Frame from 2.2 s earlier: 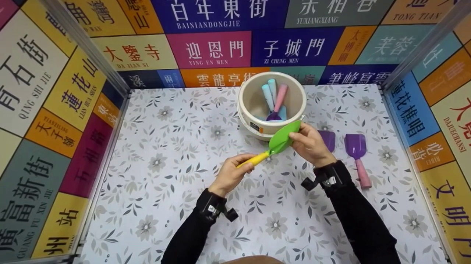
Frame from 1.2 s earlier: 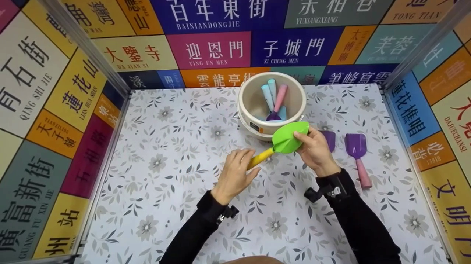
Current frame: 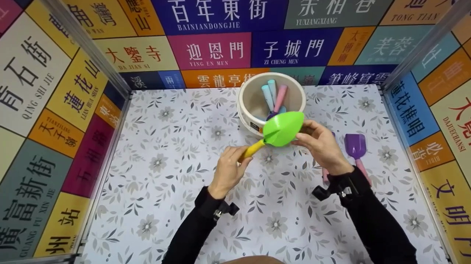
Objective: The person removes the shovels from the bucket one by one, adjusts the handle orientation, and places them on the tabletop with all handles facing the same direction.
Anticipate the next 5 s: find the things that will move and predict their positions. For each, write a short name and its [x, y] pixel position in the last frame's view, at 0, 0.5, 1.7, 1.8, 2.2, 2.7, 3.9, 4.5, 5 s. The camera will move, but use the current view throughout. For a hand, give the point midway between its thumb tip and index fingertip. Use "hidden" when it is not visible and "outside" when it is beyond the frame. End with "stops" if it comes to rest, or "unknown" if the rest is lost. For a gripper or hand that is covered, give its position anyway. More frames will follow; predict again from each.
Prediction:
green shovel with yellow handle: [269, 139] [249, 126] [269, 137] [269, 137] [271, 136] [290, 139] [303, 155] [295, 157] [294, 157]
left hand: [255, 149] [256, 148] [273, 160] [273, 159] [273, 158] [247, 154] [208, 165] stops
right hand: [298, 126] [286, 137] [268, 144] [269, 143] [272, 143] [291, 142] [306, 160] [299, 161] [298, 161]

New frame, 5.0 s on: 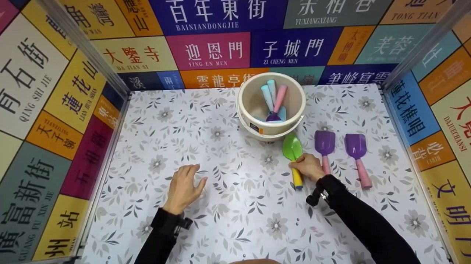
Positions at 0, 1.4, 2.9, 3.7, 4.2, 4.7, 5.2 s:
left hand: [207, 169] [209, 167] [276, 92] [284, 114] [284, 123] [284, 121] [273, 97]
right hand: [298, 162] [314, 158] [322, 162] stops

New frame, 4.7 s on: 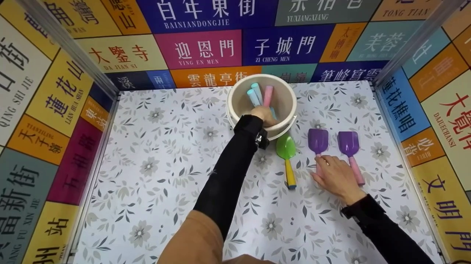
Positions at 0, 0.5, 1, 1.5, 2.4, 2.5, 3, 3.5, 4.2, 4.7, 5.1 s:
light blue pointed shovel: hidden hidden hidden hidden [225, 114] [220, 116] [204, 138] [209, 145] [243, 148] [259, 153] [260, 154]
left hand: [277, 119] [266, 96] [260, 101] [250, 99] [219, 114] [213, 118] [195, 147] [200, 157] [228, 161] [242, 165] [244, 166]
right hand: [319, 161] [318, 161] [319, 162] [320, 163] [320, 162] [320, 162] [322, 160] [327, 147] [294, 133] [277, 138] [277, 139]

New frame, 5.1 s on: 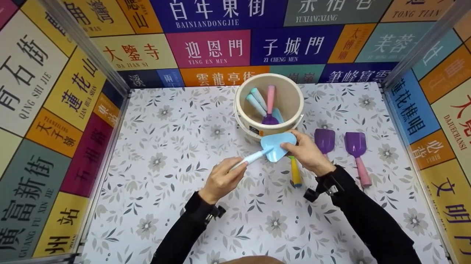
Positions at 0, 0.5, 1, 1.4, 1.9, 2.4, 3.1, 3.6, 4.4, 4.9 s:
light blue pointed shovel: [266, 151] [268, 150] [267, 150] [266, 152] [266, 153] [266, 152] [243, 148] [243, 160] [255, 165] [255, 165]
left hand: [250, 162] [252, 158] [255, 152] [260, 156] [260, 159] [260, 159] [248, 159] [252, 169] [262, 172] [262, 173]
right hand: [284, 138] [287, 136] [286, 137] [284, 139] [282, 140] [283, 140] [317, 155] [325, 163] stops

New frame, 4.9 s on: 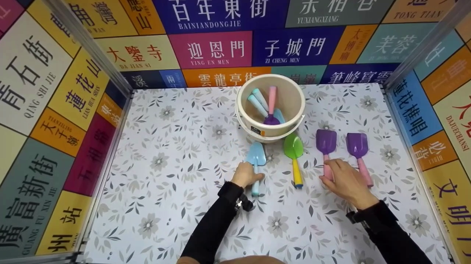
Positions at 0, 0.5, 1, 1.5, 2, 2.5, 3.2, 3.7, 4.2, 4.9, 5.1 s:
purple shovel with pink handle: [272, 107] [272, 107] [272, 107] [272, 107] [272, 107] [272, 107] [272, 107] [271, 107] [271, 107] [263, 108] [262, 108]
left hand: [263, 173] [263, 172] [247, 160] [218, 161] [199, 164] [193, 163] [190, 166] [191, 167] stops
right hand: [327, 166] [327, 166] [328, 166] [327, 164] [328, 162] [329, 143] [288, 82] [274, 85] [264, 95] [263, 95] [262, 100]

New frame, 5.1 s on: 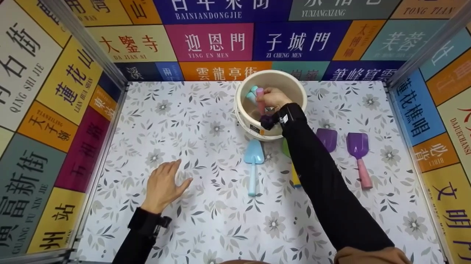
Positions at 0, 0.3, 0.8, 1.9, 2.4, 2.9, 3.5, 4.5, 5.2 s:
purple shovel with pink handle: [262, 106] [260, 107] [261, 102] [308, 108] [319, 139] [302, 153] [282, 165] [282, 166] [236, 135]
left hand: [190, 166] [190, 166] [190, 168] [204, 165] [213, 165] [240, 157] [279, 159] [281, 165] [247, 134]
right hand: [262, 97] [260, 98] [266, 90] [327, 98] [348, 139] [324, 151] [300, 163] [301, 162] [309, 148]

